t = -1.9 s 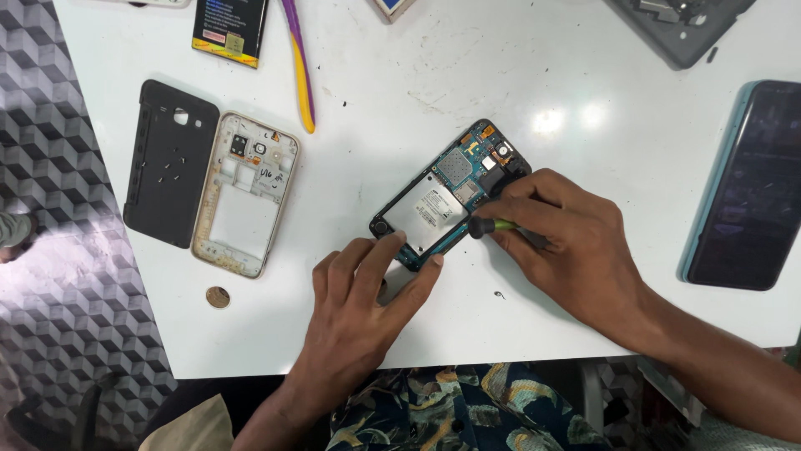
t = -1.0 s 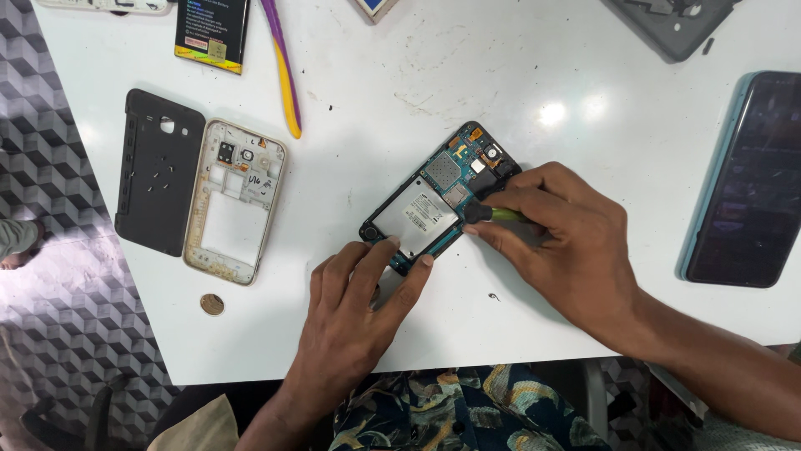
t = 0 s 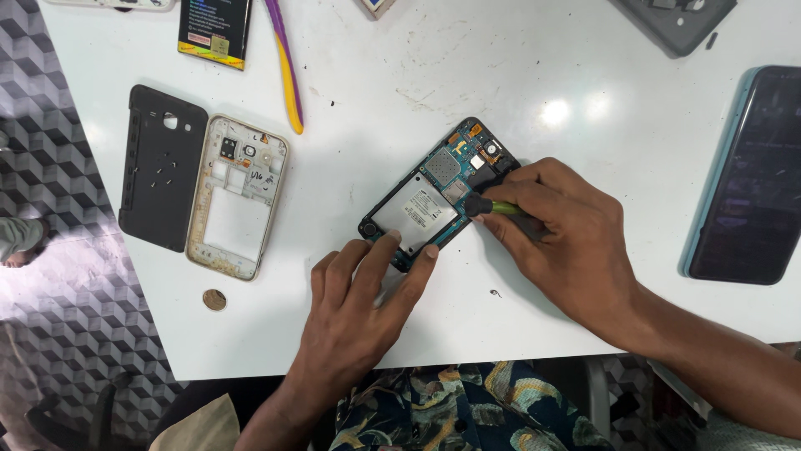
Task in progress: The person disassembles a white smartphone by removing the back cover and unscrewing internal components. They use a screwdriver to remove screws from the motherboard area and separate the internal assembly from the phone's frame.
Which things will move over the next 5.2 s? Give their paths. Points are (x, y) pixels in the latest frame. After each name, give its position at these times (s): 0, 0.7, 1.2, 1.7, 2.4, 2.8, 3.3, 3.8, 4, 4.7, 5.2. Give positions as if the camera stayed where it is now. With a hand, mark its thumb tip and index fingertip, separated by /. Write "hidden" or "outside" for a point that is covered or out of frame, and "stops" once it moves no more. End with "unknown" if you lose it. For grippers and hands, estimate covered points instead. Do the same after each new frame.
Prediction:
opened smartphone with exposed circuit board: (439, 195) (533, 220) (429, 193) (432, 208) (476, 224) (443, 218) (445, 214) (436, 230) stops
black and green screwdriver: (503, 209) (588, 254) (532, 190) (511, 230) (522, 190) (503, 201) (503, 205) (499, 204) stops
left hand: (401, 290)/(427, 255) (468, 292)/(490, 267) (364, 294)/(362, 266) (355, 294)/(337, 271) (469, 308)/(481, 281) (436, 298)/(466, 260) (440, 299)/(455, 262) (358, 283)/(374, 252) (357, 317)/(377, 282) (368, 327)/(377, 286) (370, 329)/(382, 288)
right hand: (486, 222)/(482, 193) (571, 262)/(585, 232) (520, 169)/(533, 165) (490, 209)/(509, 209) (525, 206)/(517, 176) (519, 216)/(501, 179) (509, 217)/(496, 174) (503, 217)/(486, 181) stops

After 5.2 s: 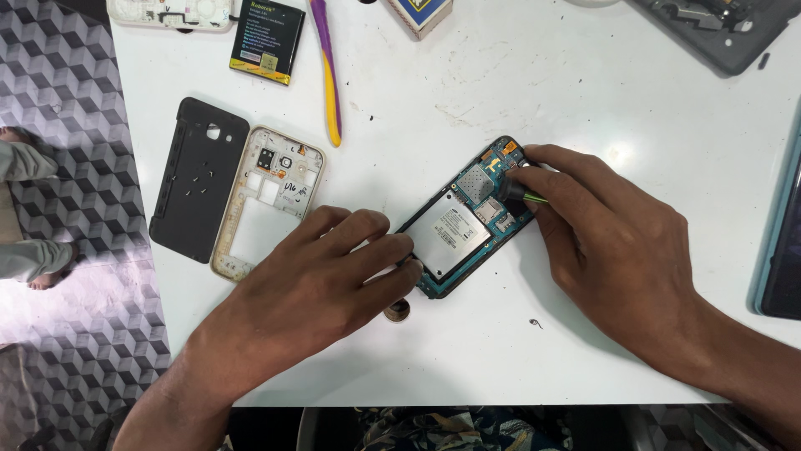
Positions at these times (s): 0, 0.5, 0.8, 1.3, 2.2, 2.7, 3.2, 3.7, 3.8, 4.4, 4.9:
left hand: (395, 315)/(411, 274) (397, 314)/(411, 274) (398, 313)/(413, 273) (400, 317)/(413, 274) (401, 317)/(421, 265) (397, 316)/(418, 265) (400, 319)/(420, 267) (398, 318)/(429, 270) (400, 318)/(425, 271) stops
right hand: (541, 211)/(525, 173) (541, 211)/(524, 176) (525, 216)/(522, 176) (504, 255)/(524, 177) (507, 256)/(526, 182) (508, 255)/(528, 180) (520, 237)/(526, 178) (520, 241)/(528, 179) (522, 246)/(528, 180) (516, 253)/(529, 179) (511, 257)/(529, 181)

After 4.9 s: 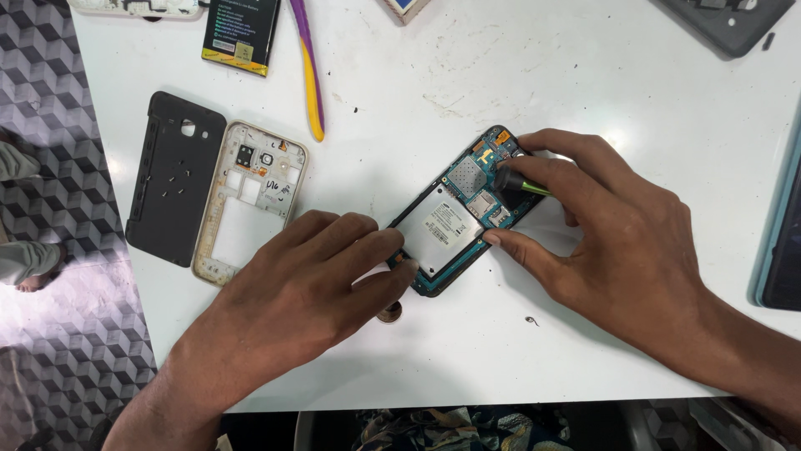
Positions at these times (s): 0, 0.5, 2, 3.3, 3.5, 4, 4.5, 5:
opened smartphone with exposed circuit board: (458, 210) (458, 211) (458, 210) (431, 221) (440, 216) (444, 211) (445, 210) (451, 210)
black and green screwdriver: (532, 187) (531, 188) (530, 188) (550, 188) (531, 189) (525, 188) (523, 189) (530, 188)
left hand: (390, 314)/(405, 271) (391, 314)/(403, 270) (390, 316)/(401, 268) (357, 273)/(383, 230) (368, 309)/(393, 261) (373, 303)/(385, 270) (375, 299)/(389, 265) (377, 306)/(402, 262)
right hand: (497, 249)/(514, 170) (499, 248)/(516, 171) (517, 223)/(513, 171) (512, 211)/(527, 166) (508, 224)/(516, 171) (507, 225)/(514, 173) (504, 224)/(511, 173) (514, 210)/(516, 175)

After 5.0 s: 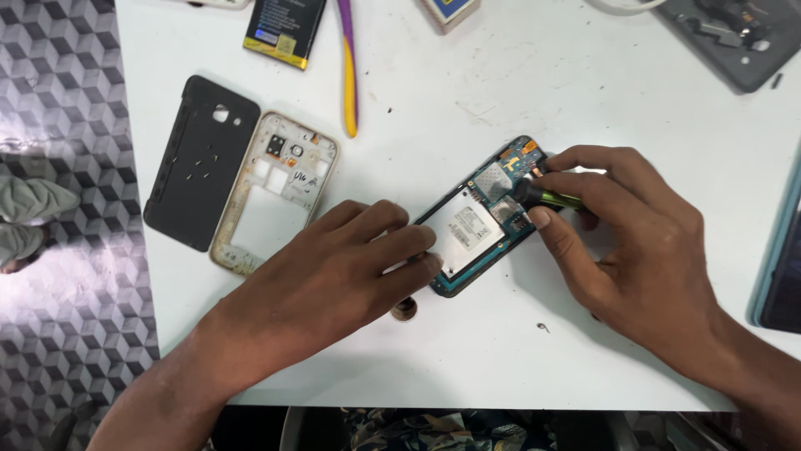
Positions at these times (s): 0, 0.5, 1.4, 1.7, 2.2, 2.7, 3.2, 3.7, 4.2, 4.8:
opened smartphone with exposed circuit board: (482, 217) (497, 211) (497, 211) (497, 211) (497, 211) (489, 202) (488, 218) (488, 251) (473, 245) (474, 248)
black and green screwdriver: (557, 200) (573, 204) hidden hidden (478, 411) (329, 325) (409, 217) (398, 229) (382, 226) (385, 217)
left hand: (401, 307)/(431, 265) (423, 298)/(457, 238) (374, 398)/(376, 385) (371, 396)/(377, 383) (414, 403)/(442, 389) (383, 265)/(385, 221) (456, 195)/(456, 149) (434, 216)/(424, 166) (430, 223)/(436, 190) (427, 220)/(437, 193)
right hand: (541, 221)/(544, 188) (577, 215)/(557, 196) (573, 397)/(575, 384) (546, 398)/(549, 381) (494, 396)/(503, 376) (494, 276)/(590, 119) (527, 243)/(564, 129) (556, 219)/(564, 153) (488, 308)/(516, 174) (494, 313)/(511, 187)

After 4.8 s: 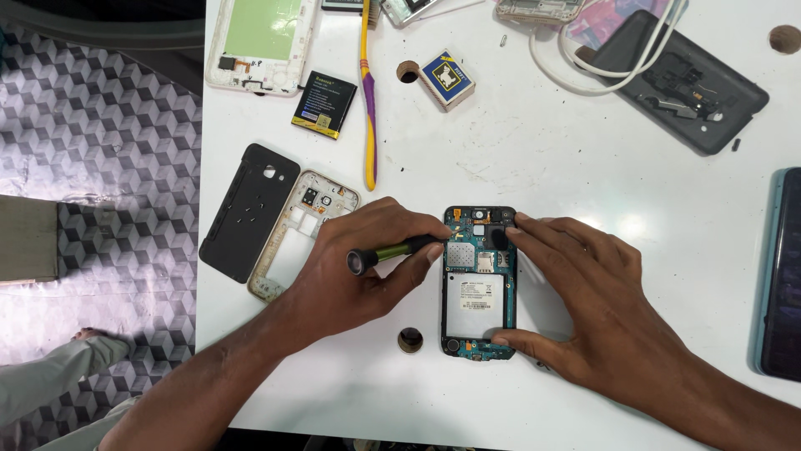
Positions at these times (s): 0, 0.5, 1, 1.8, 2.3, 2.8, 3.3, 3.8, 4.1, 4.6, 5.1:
left hand: (438, 253)/(446, 230) (440, 257)/(446, 237) (439, 264)/(442, 243) (438, 253)/(446, 230) (439, 260)/(447, 240) (440, 258)/(449, 244) (439, 260)/(450, 242) (442, 263)/(450, 241) (437, 264)/(448, 244) (437, 265)/(443, 248) (439, 257)/(447, 236)
right hand: (501, 352)/(513, 234) (501, 346)/(503, 251) stops

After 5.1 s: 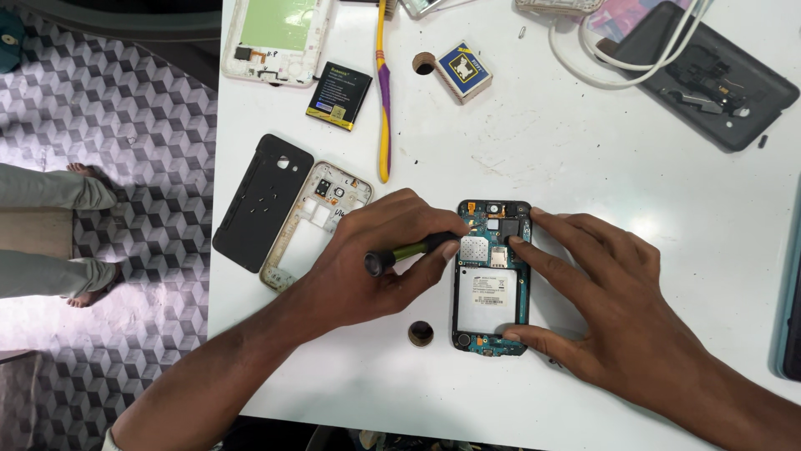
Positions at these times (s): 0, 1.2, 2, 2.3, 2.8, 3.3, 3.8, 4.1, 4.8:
black and green screwdriver: (417, 248) (414, 245) (411, 231) (404, 231) (404, 228) (411, 237) (416, 246) (415, 244) (419, 252)
left hand: (456, 252)/(466, 231) (451, 244)/(458, 230) (448, 229)/(452, 215) (442, 229)/(448, 212) (438, 227)/(444, 213) (447, 234)/(454, 216) (452, 244)/(459, 230) (450, 245)/(459, 231) (453, 254)/(463, 236)

